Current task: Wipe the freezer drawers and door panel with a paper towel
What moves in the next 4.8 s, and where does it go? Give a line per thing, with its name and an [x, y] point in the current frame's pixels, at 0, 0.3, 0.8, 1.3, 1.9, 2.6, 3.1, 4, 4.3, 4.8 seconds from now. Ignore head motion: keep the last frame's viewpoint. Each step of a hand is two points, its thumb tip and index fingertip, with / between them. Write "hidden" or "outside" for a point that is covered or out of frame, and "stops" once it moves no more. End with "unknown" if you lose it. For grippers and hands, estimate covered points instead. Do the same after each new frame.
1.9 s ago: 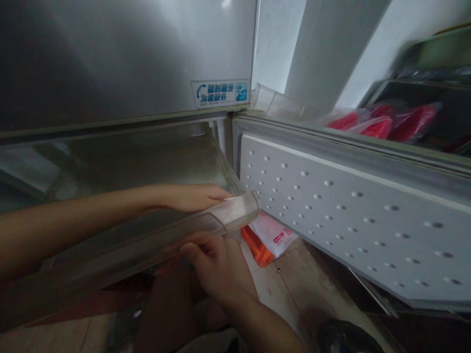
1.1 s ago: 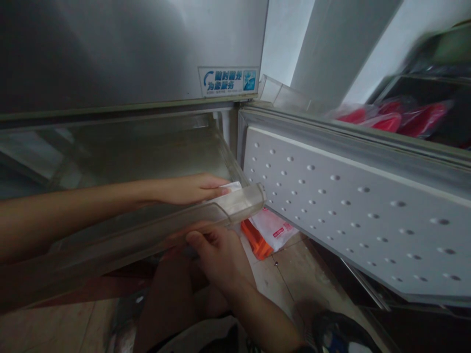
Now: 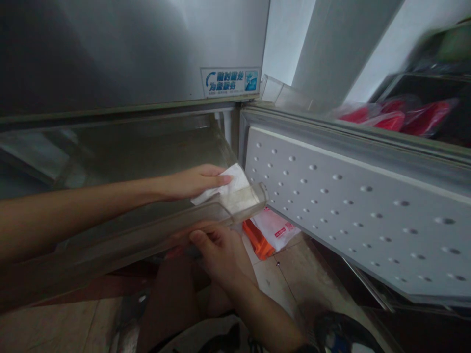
white paper towel: [212, 174] [207, 168] [22, 150] [80, 184] [131, 214] [145, 182] [145, 199] [168, 227] [207, 199] [229, 133]
clear plastic freezer drawer: [146, 211] [133, 215] [114, 208] [61, 192] [85, 164] [120, 142] [115, 146] stops
right hand: [187, 230]/[170, 242] [184, 229]/[169, 243] [195, 219]/[182, 227] [176, 198]/[171, 204] [166, 165]/[162, 170] [166, 142]/[165, 150] [171, 167]/[171, 170] [174, 225]/[173, 226] [210, 197]/[211, 196] [228, 157]/[220, 130]

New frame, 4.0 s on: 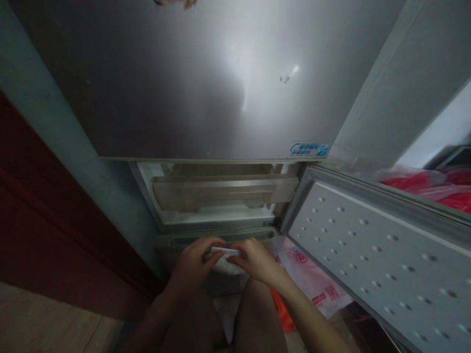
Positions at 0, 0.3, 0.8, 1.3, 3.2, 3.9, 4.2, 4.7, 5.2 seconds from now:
white paper towel: [226, 260] [263, 240] [298, 186] [292, 183] [193, 183] [291, 180] [285, 180] [201, 182] [170, 180]
left hand: [222, 250]/[223, 247] [178, 235]/[181, 227] [164, 231]/[160, 218] [164, 222]/[151, 206] unknown
right hand: [229, 258]/[227, 260] [269, 239]/[264, 237] [292, 205]/[291, 182] [280, 195]/[285, 175] [190, 204]/[179, 187] [286, 194]/[281, 175] [276, 193]/[271, 175] [196, 199]/[186, 184] [162, 198]/[156, 182]

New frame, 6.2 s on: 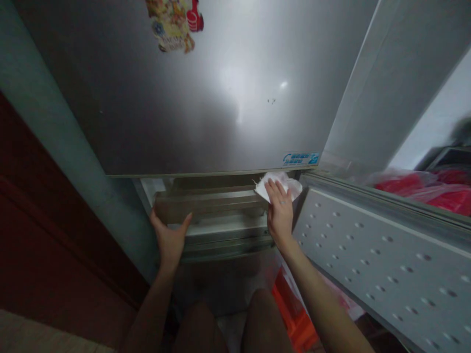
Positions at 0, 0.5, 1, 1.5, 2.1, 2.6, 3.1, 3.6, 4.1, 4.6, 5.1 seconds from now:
white paper towel: [277, 187] [188, 197] [177, 198] [272, 189] [266, 191] [182, 198] [180, 204] [277, 198] [269, 198] [179, 202] [192, 206]
right hand: [272, 201]/[264, 183] [186, 217]/[174, 201] [174, 218]/[163, 203] [269, 205]/[260, 188] [260, 207]/[257, 190] [180, 221]/[167, 205] [184, 224]/[168, 210] [268, 211]/[267, 195] [262, 212]/[262, 194] [177, 224]/[167, 207] [194, 224]/[180, 210]

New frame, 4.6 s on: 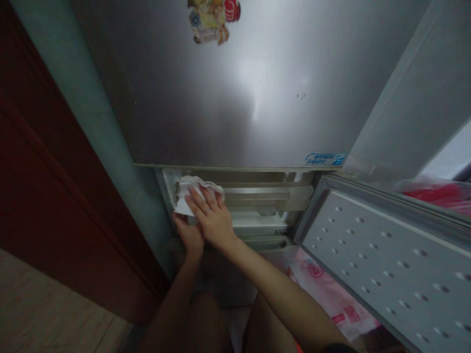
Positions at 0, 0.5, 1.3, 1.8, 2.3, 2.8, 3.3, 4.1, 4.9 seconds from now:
white paper towel: [197, 194] [209, 199] [326, 205] [305, 190] [292, 196] [296, 190] [299, 193] [201, 202] [188, 207]
left hand: [202, 207]/[185, 199] [204, 210]/[183, 202] [208, 210]/[180, 203] [208, 210]/[181, 203] [208, 210]/[181, 203] [208, 210]/[181, 202] [208, 210]/[181, 203] [185, 216]/[179, 210] [176, 218]/[178, 212]
right hand: [194, 215]/[186, 198] [210, 216]/[198, 202] [330, 214]/[318, 207] [294, 207]/[296, 188] [290, 213]/[280, 198] [302, 207]/[289, 190] [294, 209]/[294, 191] [205, 215]/[191, 202] [189, 222]/[179, 210]

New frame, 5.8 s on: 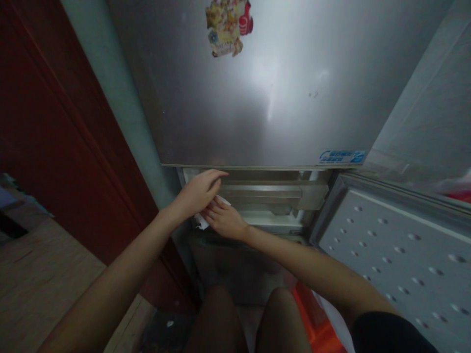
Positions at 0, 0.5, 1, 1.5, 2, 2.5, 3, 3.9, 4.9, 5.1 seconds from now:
white paper towel: [210, 213] [202, 210] [204, 209] [205, 209] [220, 212] [262, 205] [244, 203] [271, 212] [311, 203] [302, 212]
left hand: [220, 181]/[228, 177] [229, 182]/[237, 185] [228, 184]/[237, 184] [228, 182]/[236, 185] [229, 184]/[236, 184] [230, 184]/[233, 182] [232, 183]/[233, 182] [232, 184]/[233, 183] [236, 186]/[235, 183] [235, 187]/[235, 183]
right hand: [206, 221]/[198, 211] [204, 219]/[194, 209] [207, 218]/[195, 207] [206, 216]/[195, 206] [224, 221]/[213, 214] [263, 213]/[253, 202] [244, 211]/[235, 199] [275, 222]/[265, 208] [303, 215]/[308, 197] [295, 224]/[300, 208]

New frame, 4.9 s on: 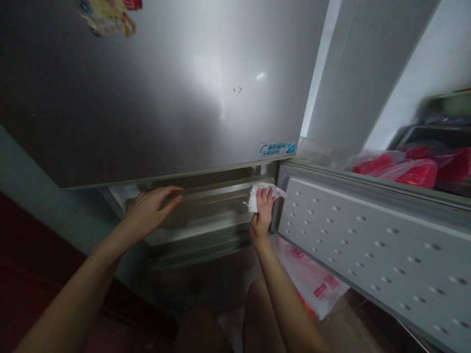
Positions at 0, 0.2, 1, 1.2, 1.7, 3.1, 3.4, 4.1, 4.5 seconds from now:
white paper towel: [263, 196] [259, 206] [267, 189] [266, 192] [251, 218] [230, 228] [230, 211] [212, 198] [231, 196]
right hand: [259, 209]/[259, 192] [255, 219]/[256, 203] [259, 204]/[262, 186] [259, 205]/[262, 187] [248, 231]/[247, 213] [232, 228]/[234, 221] [233, 210]/[237, 204] [217, 203]/[219, 200] [237, 199]/[239, 194]

